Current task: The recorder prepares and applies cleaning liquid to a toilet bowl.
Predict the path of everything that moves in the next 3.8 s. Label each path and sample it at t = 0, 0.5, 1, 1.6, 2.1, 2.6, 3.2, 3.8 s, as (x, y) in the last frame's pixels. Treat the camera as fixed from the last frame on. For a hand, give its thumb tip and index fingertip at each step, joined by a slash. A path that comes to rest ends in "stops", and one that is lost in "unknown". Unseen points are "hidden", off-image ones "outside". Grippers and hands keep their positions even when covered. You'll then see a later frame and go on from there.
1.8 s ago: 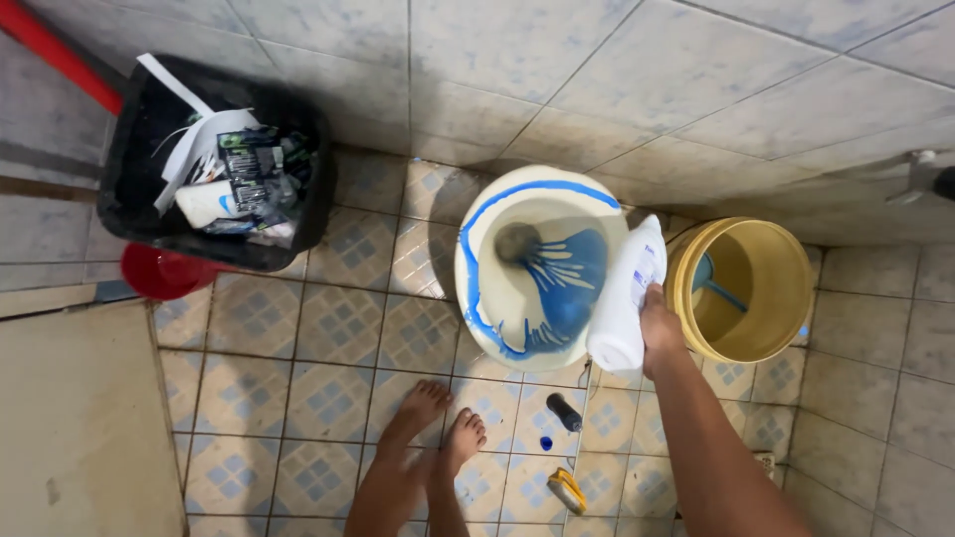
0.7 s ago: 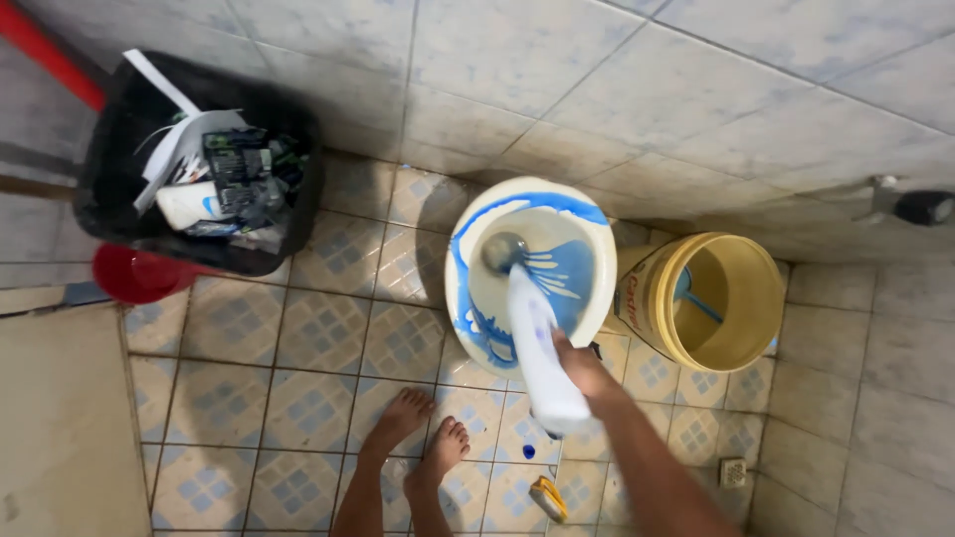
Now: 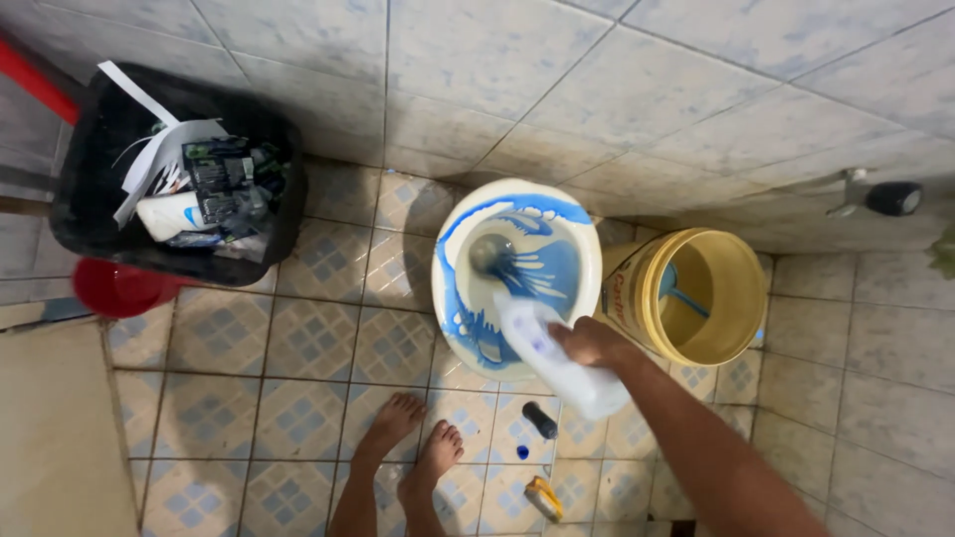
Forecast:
white toilet cleaner bottle: (561, 359) (601, 262) (585, 378) (548, 318) (591, 325) (574, 332) (624, 321) (599, 438)
right hand: (552, 315)/(560, 348) (592, 281)/(611, 251) (561, 345)/(594, 355) (572, 302)/(543, 307) (601, 305)/(587, 332) (592, 304)/(586, 330) (615, 298)/(648, 303) (593, 406)/(620, 418)

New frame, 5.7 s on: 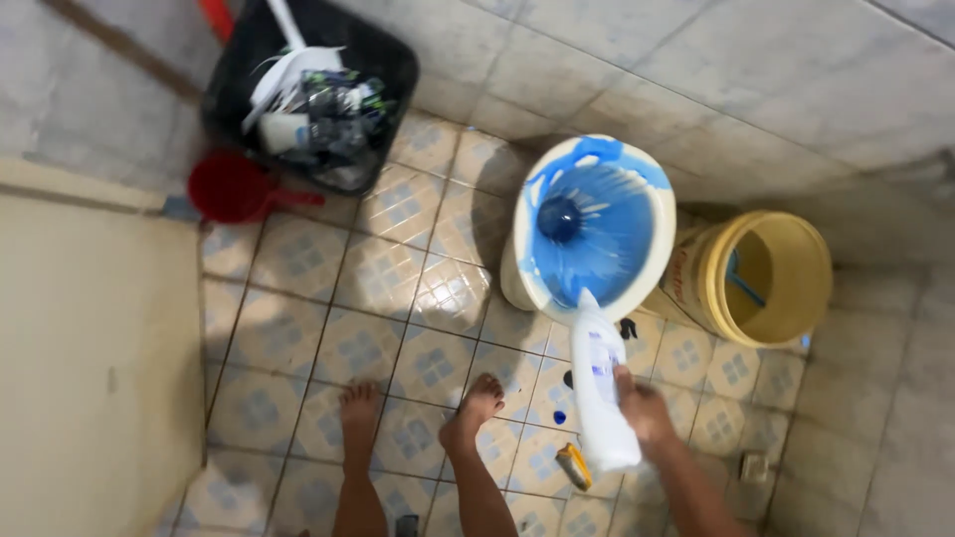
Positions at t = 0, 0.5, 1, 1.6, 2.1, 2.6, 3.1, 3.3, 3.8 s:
white toilet cleaner bottle: (600, 385) (506, 414) (501, 401) (495, 392) (510, 410) (521, 421) (515, 425) (508, 418) (517, 405)
right hand: (618, 367)/(611, 400) (528, 411)/(505, 399) (511, 408)/(489, 397) (506, 399)/(487, 391) (522, 416)/(503, 405) (526, 431)/(507, 418) (526, 431)/(513, 415) (516, 425)/(496, 417) (526, 419)/(512, 409)

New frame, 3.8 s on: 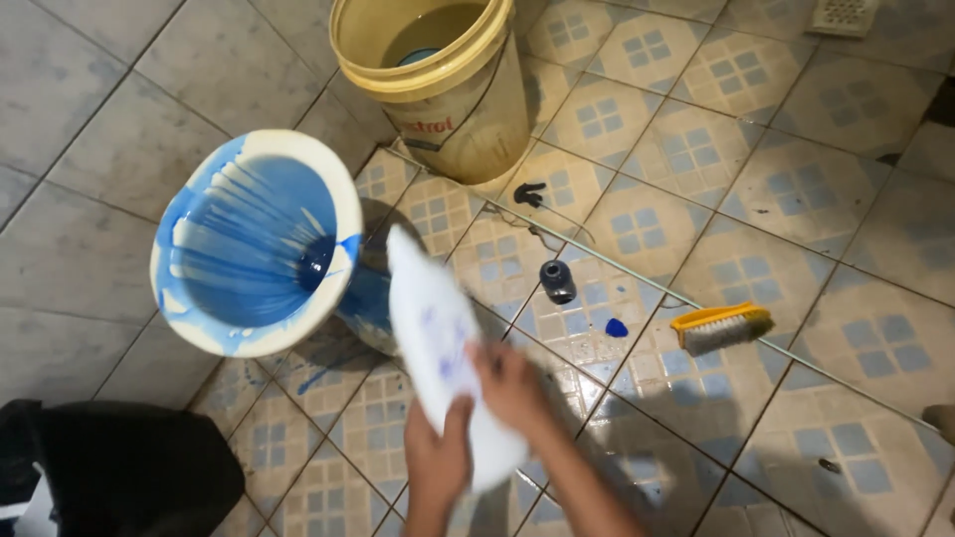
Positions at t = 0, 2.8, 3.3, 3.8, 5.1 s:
white toilet cleaner bottle: (446, 358) (245, 305) (357, 285) (220, 176) (336, 393)
right hand: (470, 350)/(475, 363) (184, 296)/(257, 271) (291, 274)/(362, 239) (170, 158)/(244, 147) (346, 425)/(357, 403)

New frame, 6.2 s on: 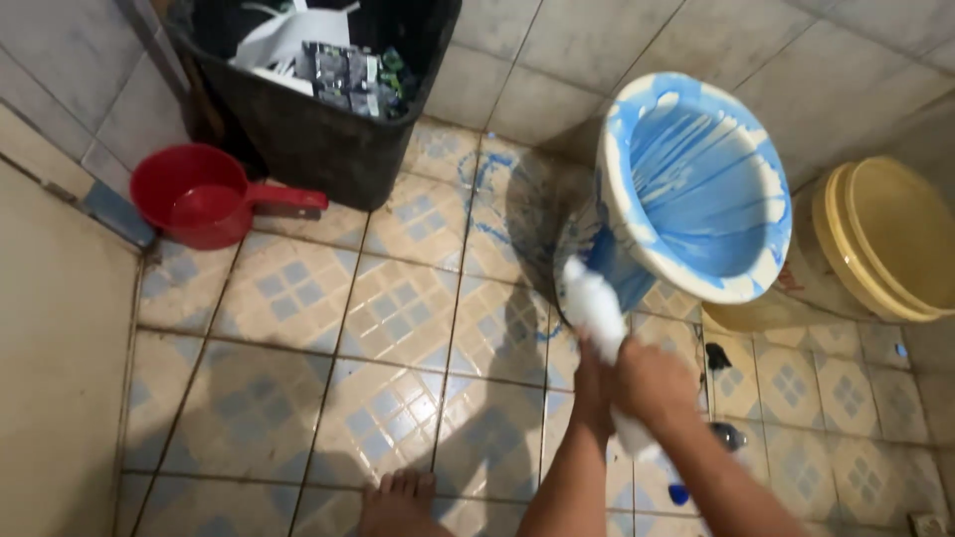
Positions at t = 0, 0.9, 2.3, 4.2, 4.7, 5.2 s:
white toilet cleaner bottle: (606, 340) (637, 445) (722, 443) (711, 351) (707, 384) (646, 384)
left hand: (577, 328)/(621, 325) (628, 422)/(617, 414) (584, 501)/(599, 490) unknown
right hand: (609, 354)/(635, 350) (654, 430)/(623, 459) (741, 436)/(717, 463) (738, 346)/(704, 368) (717, 395)/(701, 399) (646, 446)/(652, 434)

